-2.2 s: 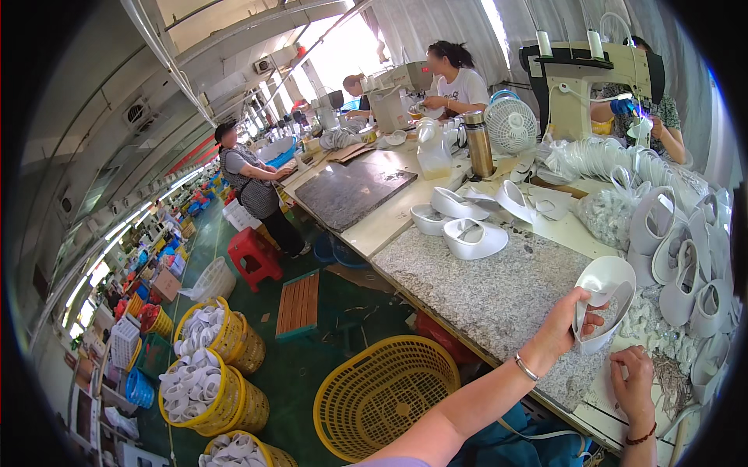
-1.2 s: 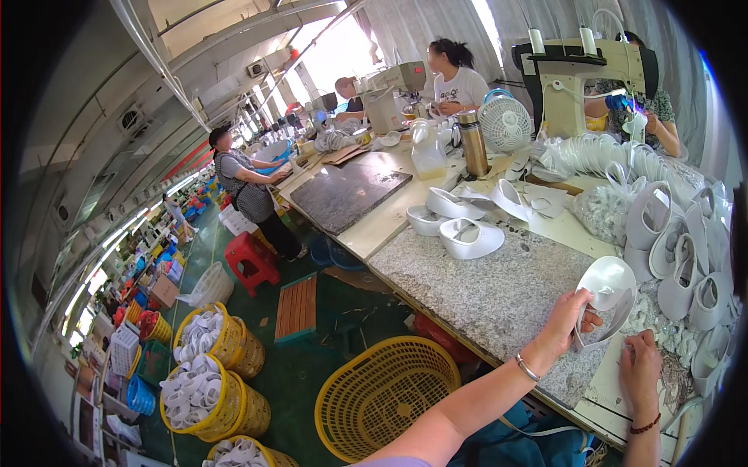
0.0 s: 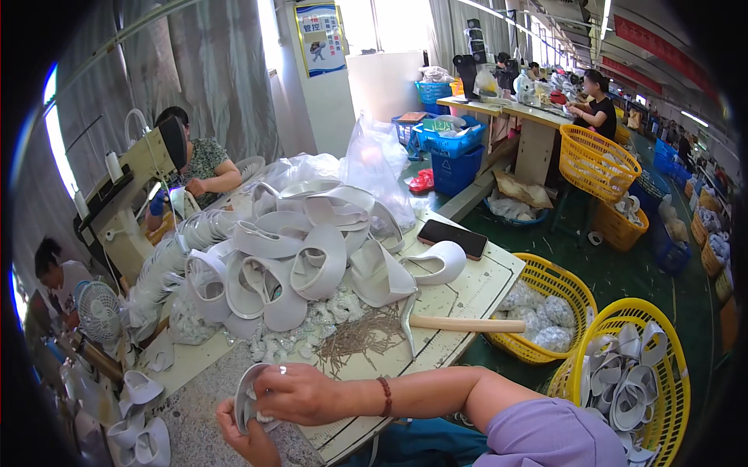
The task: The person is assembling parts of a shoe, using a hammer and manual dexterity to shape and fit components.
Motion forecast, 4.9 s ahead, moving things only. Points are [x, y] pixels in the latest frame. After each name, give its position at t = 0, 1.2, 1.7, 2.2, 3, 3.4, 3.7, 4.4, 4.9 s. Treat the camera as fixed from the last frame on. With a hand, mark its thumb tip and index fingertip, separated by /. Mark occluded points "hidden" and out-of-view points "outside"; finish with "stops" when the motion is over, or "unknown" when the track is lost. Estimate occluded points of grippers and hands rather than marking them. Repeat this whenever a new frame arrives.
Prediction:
white shoe upper: [249, 399] [247, 379] [223, 369] [219, 372] [251, 383] [252, 380] [265, 381] [271, 385] [269, 386]
sparkly rhinestone ornament: hidden [258, 375] [291, 344] [283, 353] [270, 383] [272, 392] [273, 403] [282, 401] [288, 408]
left hand: [242, 414]/[231, 399] [234, 393]/[232, 384] [215, 383]/[208, 374] [215, 388]/[201, 374] [238, 404]/[202, 385] [254, 405]/[245, 377] [263, 408]/[250, 381] [268, 407]/[269, 393] [270, 409]/[271, 403]
right hand: [266, 413]/[259, 405] [270, 383]/[266, 373] [288, 337]/[284, 341] [277, 344]/[276, 351] [275, 382]/[270, 373] [278, 395]/[274, 386] [276, 402]/[272, 393] [274, 396]/[268, 382] [280, 406]/[274, 394]

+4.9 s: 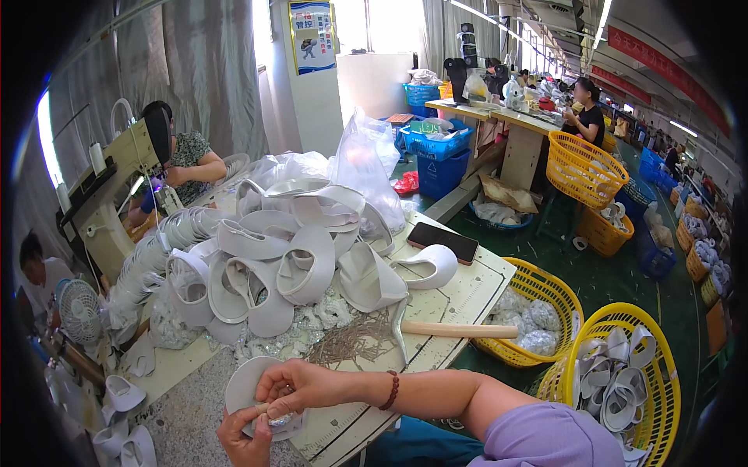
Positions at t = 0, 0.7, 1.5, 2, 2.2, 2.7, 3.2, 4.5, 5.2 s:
white shoe upper: [257, 395] [254, 390] [251, 392] [258, 384] [271, 388] [275, 391] [278, 388] [286, 378] [281, 378]
sparkly rhinestone ornament: [278, 418] [269, 411] [257, 413] [288, 395] [301, 386] [296, 392] stops
left hand: [258, 418]/[259, 412] [265, 419]/[259, 412] [256, 413]/[251, 405] [263, 408]/[235, 387] [266, 408]/[243, 384] [274, 406]/[271, 394] [273, 401]/[277, 393] [288, 414]/[279, 395] [288, 401]/[265, 382]
right hand: [270, 416]/[262, 403] [270, 413]/[258, 405] [263, 407]/[260, 398] [278, 401]/[271, 386] [286, 394]/[282, 379] [286, 395]/[283, 385] [287, 391]/[284, 383] [290, 391]/[287, 380] [298, 393]/[276, 380]

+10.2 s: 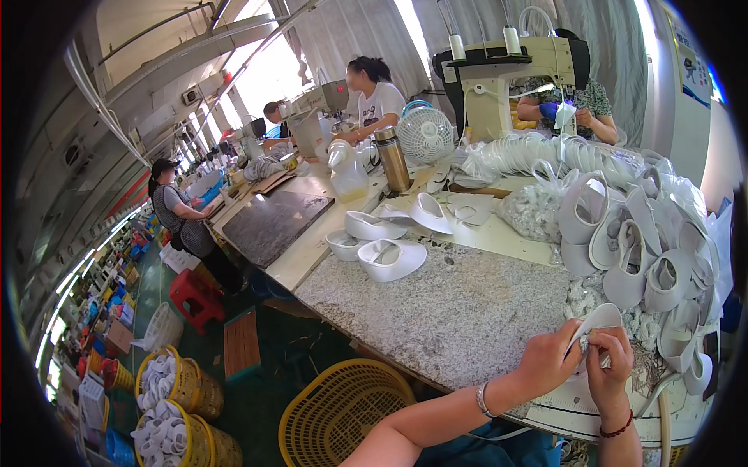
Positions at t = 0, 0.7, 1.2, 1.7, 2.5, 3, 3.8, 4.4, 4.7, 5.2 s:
white shoe upper: [595, 332] [594, 332] [600, 334] [578, 329] [579, 338] stops
left hand: [577, 343]/[579, 324] [577, 344]/[578, 326] [578, 349]/[585, 327] [565, 338]/[566, 318] [565, 343]/[570, 329] [566, 343]/[570, 332] [568, 346]/[572, 334] [570, 348]/[576, 334] [571, 350]/[574, 336] [575, 345]/[573, 344]
right hand: [592, 346]/[593, 340] [594, 348]/[596, 348] [589, 348]/[595, 350] [579, 343]/[585, 338] [576, 356]/[584, 350] [577, 356]/[586, 349] [581, 352]/[588, 351] stops

